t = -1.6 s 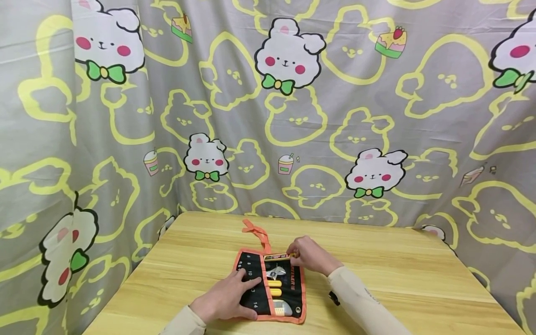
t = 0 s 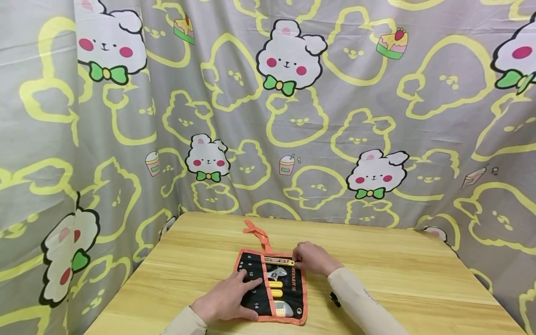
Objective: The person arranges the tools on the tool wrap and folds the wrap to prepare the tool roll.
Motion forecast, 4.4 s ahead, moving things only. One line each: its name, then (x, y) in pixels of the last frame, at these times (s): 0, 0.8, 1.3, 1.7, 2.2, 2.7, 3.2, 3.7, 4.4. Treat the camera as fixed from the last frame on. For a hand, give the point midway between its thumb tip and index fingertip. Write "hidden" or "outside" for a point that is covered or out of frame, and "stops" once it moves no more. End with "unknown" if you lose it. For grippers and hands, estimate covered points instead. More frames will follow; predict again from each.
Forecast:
yellow utility knife: (280, 262) (277, 261) (276, 260) (275, 260) (273, 259) (271, 260) (271, 260) (269, 259) (303, 274)
right hand: (296, 267) (291, 267) (290, 267) (288, 266) (284, 266) (281, 266) (279, 265) (277, 265) (289, 278)

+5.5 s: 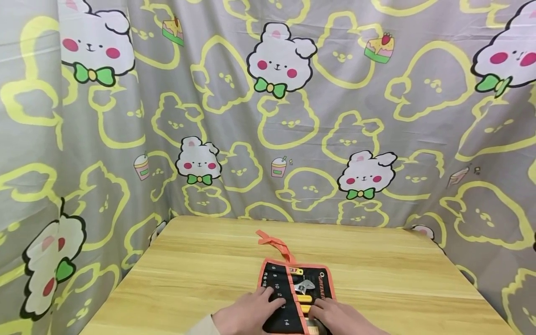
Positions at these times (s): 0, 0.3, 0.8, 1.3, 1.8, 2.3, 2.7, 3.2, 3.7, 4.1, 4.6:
black tool wrap with orange trim: (295, 297) (295, 298) (296, 299) (295, 301) (295, 299) (295, 297) (295, 297) (295, 306) (296, 311) stops
left hand: (287, 325) (278, 333) outside (273, 329) (274, 322) (274, 319) (273, 318) (271, 328) (273, 327) (276, 316) (272, 306)

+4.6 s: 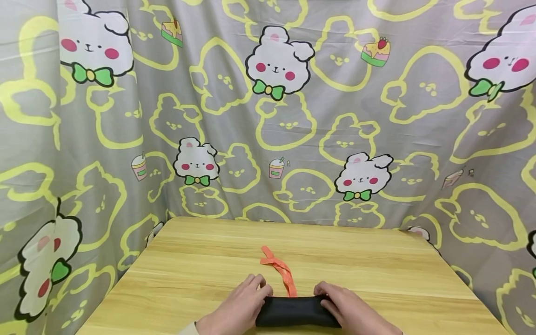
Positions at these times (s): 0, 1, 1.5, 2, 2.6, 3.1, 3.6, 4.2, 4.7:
left hand: (269, 307) (267, 320) (265, 319) (265, 313) (266, 315) (264, 324) (268, 317) (264, 315) (264, 306)
right hand: (317, 305) (321, 320) (317, 329) (316, 321) (316, 310) (317, 328) (319, 324) (320, 319) (318, 311)

